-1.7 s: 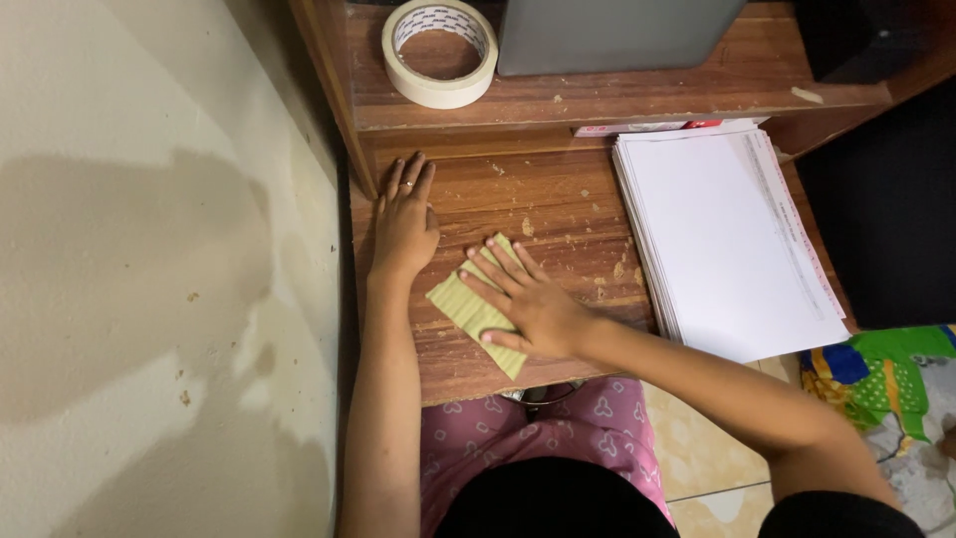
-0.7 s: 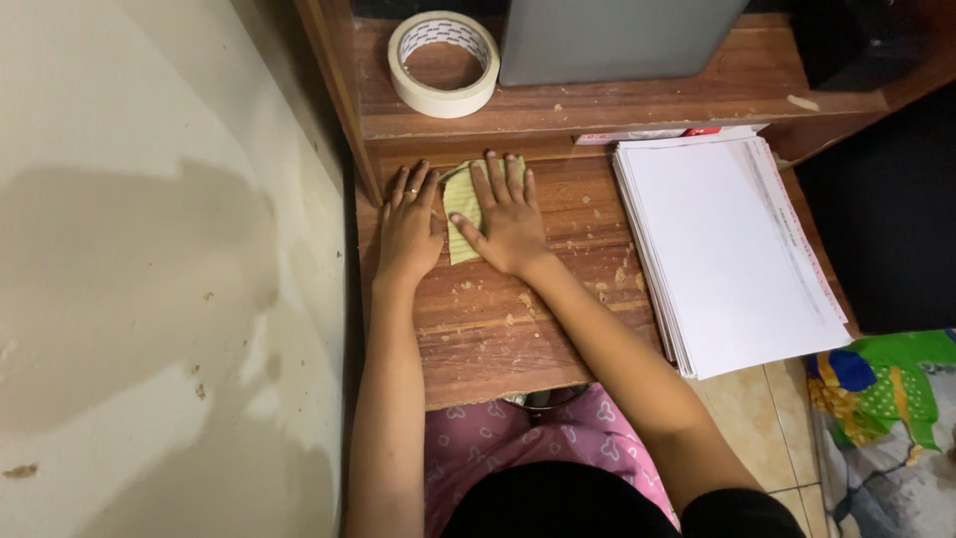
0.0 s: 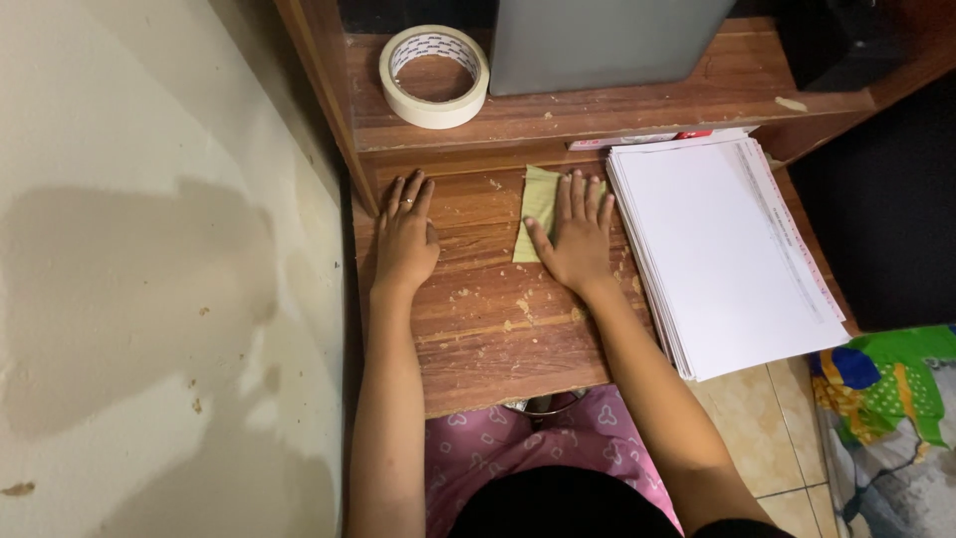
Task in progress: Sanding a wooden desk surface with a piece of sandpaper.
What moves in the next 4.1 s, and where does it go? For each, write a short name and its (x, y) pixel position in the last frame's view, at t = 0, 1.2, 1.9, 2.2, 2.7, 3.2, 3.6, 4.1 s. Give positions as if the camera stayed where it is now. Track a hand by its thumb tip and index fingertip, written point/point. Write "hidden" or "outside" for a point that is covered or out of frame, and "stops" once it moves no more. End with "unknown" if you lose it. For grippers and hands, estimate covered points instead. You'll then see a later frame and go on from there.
yellow striped sanding sheet: (560, 217) (568, 213) (493, 230) (501, 247) (515, 213) (483, 247) (491, 289) (483, 238)
right hand: (528, 216)/(568, 172) (541, 210)/(565, 170) (456, 236)/(465, 189) (468, 259)/(473, 209) (481, 216)/(487, 170) (446, 258)/(444, 210) (463, 309)/(452, 257) (449, 249)/(450, 201)

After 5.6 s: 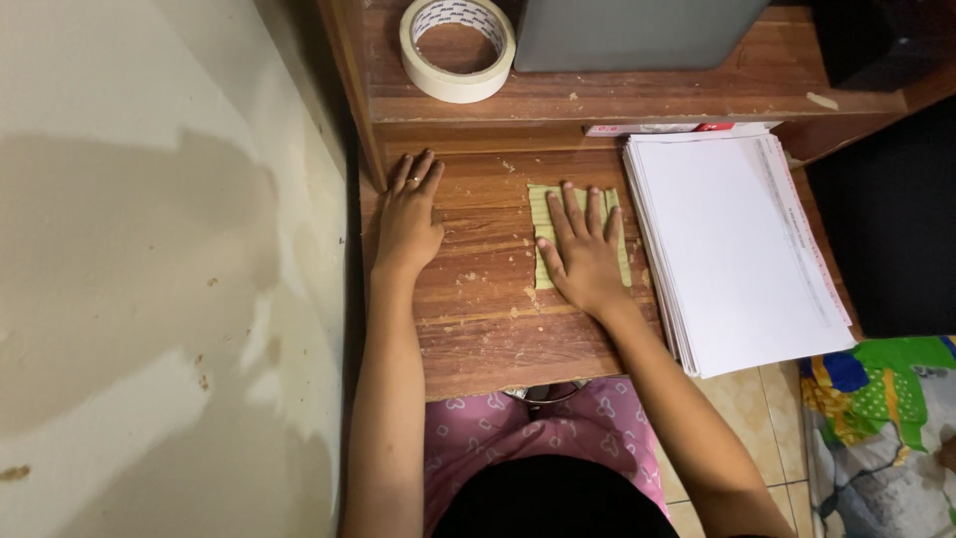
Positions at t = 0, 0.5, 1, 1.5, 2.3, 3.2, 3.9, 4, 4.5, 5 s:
yellow striped sanding sheet: (580, 236) (512, 209) (487, 273) (477, 279) (502, 260) (567, 207) (536, 235) (513, 241) (523, 249) (582, 219)
left hand: (427, 213)/(438, 158) (427, 208)/(437, 161) (419, 211)/(437, 160) (441, 195)/(438, 168) (439, 198)/(438, 168) (450, 209)/(441, 165) (450, 209)/(440, 165) (452, 211)/(440, 165) (437, 208)/(441, 166) (437, 206)/(441, 166)
right hand: (540, 239)/(552, 191) (472, 211)/(476, 166) (460, 296)/(438, 253) (442, 306)/(421, 263) (466, 282)/(452, 231) (529, 207)/(538, 164) (492, 246)/(503, 194) (469, 257)/(475, 203) (490, 256)/(484, 211) (542, 219)/(567, 173)

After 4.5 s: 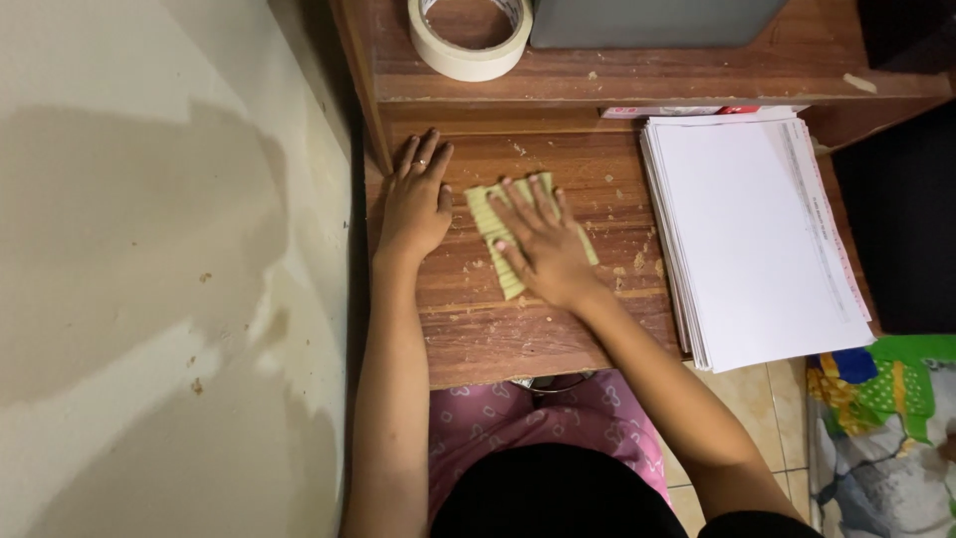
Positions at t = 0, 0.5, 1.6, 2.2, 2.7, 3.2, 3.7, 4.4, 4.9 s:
yellow striped sanding sheet: (530, 233) (593, 202) (561, 163) (594, 170) (596, 199) (528, 203) (506, 168) (517, 242) (528, 244)
right hand: (496, 240)/(491, 192) (550, 202)/(578, 153) (522, 159)/(534, 115) (559, 166)/(576, 123) (557, 193)/(577, 148) (485, 210)/(494, 159) (466, 175)/(471, 123) (479, 267)/(470, 210) (485, 262)/(486, 201)

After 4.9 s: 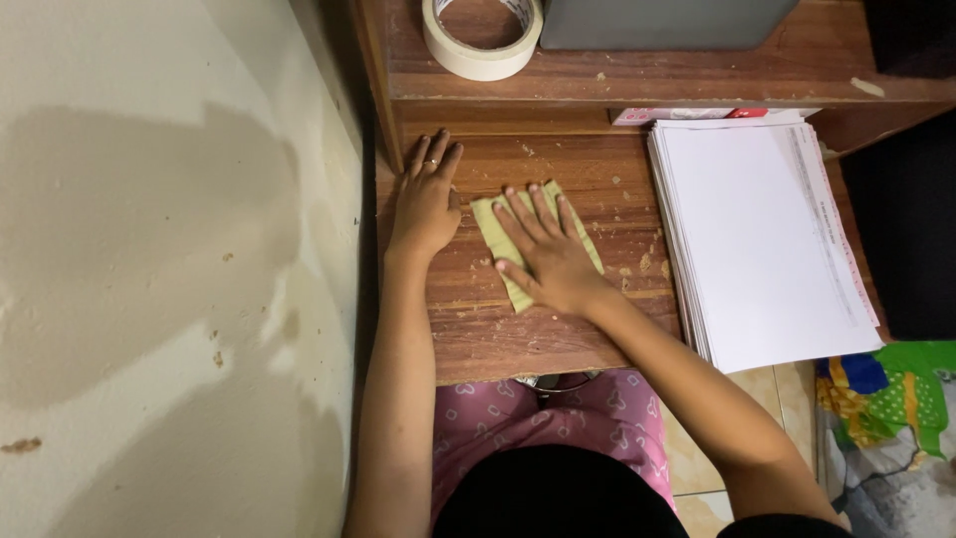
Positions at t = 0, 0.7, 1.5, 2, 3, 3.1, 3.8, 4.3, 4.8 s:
yellow striped sanding sheet: (536, 244) (534, 202) (528, 193) (513, 252) (552, 276) (551, 265) (535, 191) (592, 183) (606, 197)
right hand: (494, 260)/(495, 200) (489, 212)/(500, 159) (484, 203)/(495, 150) (473, 283)/(464, 222) (515, 315)/(503, 249) (516, 300)/(505, 233) (491, 203)/(500, 148) (547, 183)/(569, 135) (560, 198)/(587, 150)

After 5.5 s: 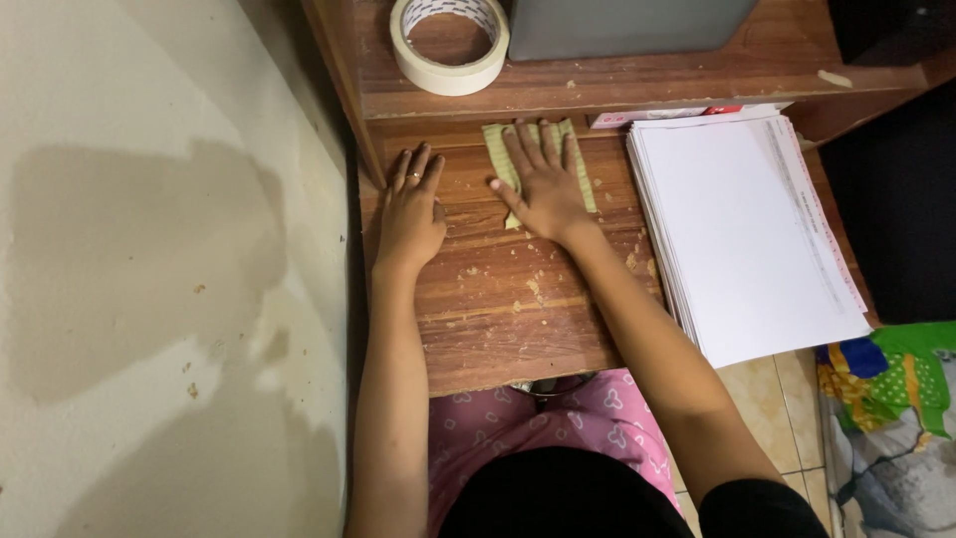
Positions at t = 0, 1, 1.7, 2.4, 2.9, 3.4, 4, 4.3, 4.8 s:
yellow striped sanding sheet: (539, 172) (560, 186) (589, 232) (563, 204) (499, 210) (521, 240) (514, 201) (483, 253) (518, 318)
right hand: (488, 177)/(507, 126) (527, 179)/(540, 135) (560, 231)/(569, 183) (524, 198)/(541, 152) (456, 217)/(473, 159) (480, 248)/(496, 187) (472, 204)/(484, 154) (437, 272)/(436, 221) (488, 352)/(474, 285)

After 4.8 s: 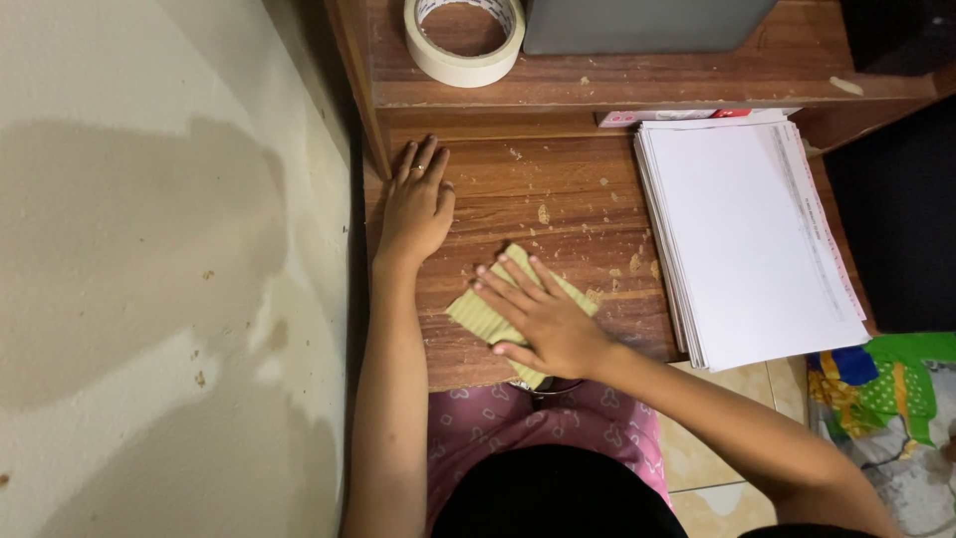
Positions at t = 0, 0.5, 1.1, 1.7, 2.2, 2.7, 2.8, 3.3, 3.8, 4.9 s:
yellow striped sanding sheet: (521, 314) (538, 260) (568, 191) (588, 244) (529, 274) (542, 295) (542, 295) (526, 268) (495, 295) (522, 212)
right hand: (490, 347)/(478, 279) (502, 283)/(500, 218) (527, 194)/(543, 141) (547, 267)/(554, 200) (491, 319)/(480, 246) (510, 350)/(492, 275) (511, 343)/(494, 268) (493, 275)/(491, 218) (458, 317)/(452, 250) (481, 216)/(493, 157)

